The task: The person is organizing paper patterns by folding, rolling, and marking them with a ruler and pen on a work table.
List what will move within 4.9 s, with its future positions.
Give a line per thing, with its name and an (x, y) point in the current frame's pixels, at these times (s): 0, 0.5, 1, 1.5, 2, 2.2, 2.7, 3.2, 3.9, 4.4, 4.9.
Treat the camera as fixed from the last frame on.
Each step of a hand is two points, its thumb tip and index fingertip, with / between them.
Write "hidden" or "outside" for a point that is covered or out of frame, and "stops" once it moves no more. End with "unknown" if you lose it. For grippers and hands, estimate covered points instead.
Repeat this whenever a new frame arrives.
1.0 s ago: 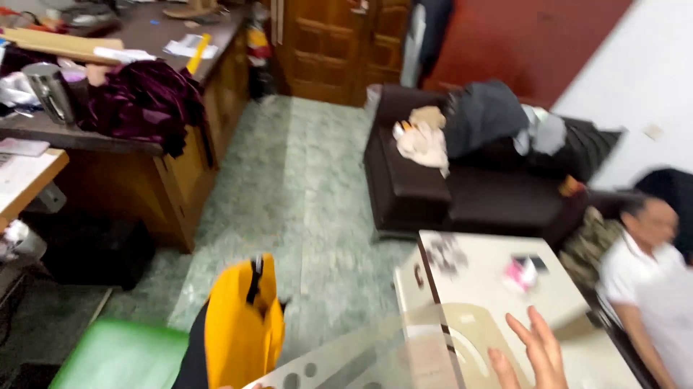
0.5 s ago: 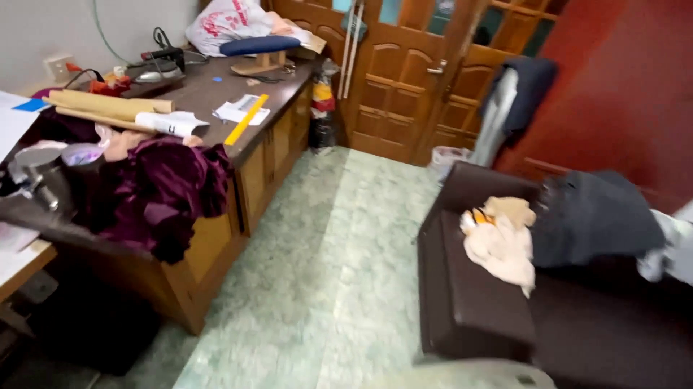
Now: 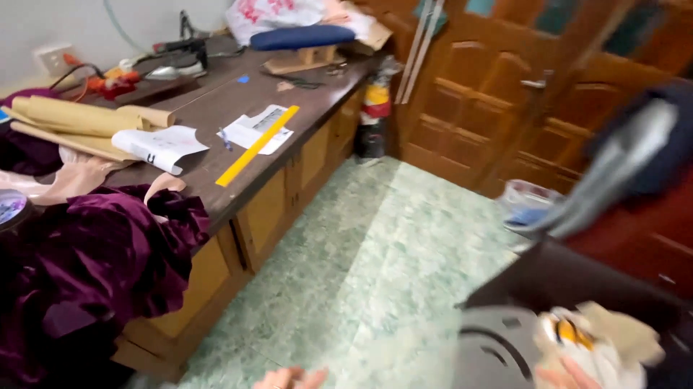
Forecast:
clear plastic French curve ruler: (433, 354) (347, 160) (315, 85) (250, 68) stops
blue ballpoint pen: (225, 138) (225, 138) (225, 138) (225, 138) (226, 135) (226, 134) (217, 137) (204, 134) stops
left hand: outside/(323, 370) (298, 207)/(284, 185) (288, 120)/(277, 93) (240, 138)/(235, 133) (241, 138)/(234, 132) (241, 139)/(233, 133) (233, 144)/(223, 137) (266, 146)/(259, 133) (272, 146)/(272, 145) stops
right hand: (565, 374)/(563, 341) (412, 152)/(412, 147) (357, 90)/(355, 91) (315, 90)/(314, 88) (281, 94)/(283, 98) (285, 93)/(284, 86) (295, 120)/(289, 121) (294, 126)/(290, 126) (292, 122)/(290, 124) (294, 125)/(292, 126) (299, 131)/(294, 128)

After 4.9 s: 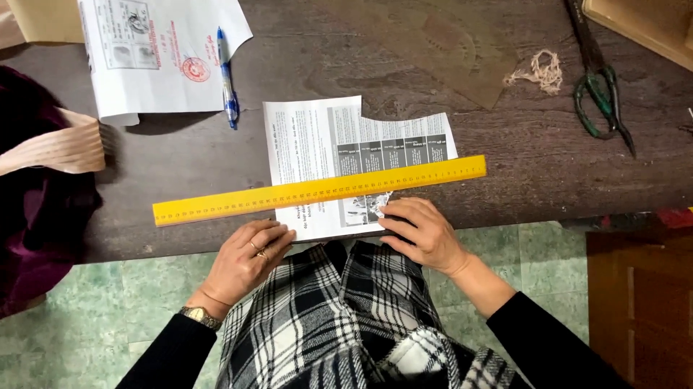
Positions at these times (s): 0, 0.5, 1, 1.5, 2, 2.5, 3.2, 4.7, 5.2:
right hand: (381, 236)/(377, 224) (382, 236)/(380, 225) (381, 236)/(382, 226) (382, 218)/(384, 208) (388, 149)/(397, 124) (390, 151)/(399, 128) (381, 226)/(383, 218) (381, 235)/(380, 234) (379, 236)/(375, 234)

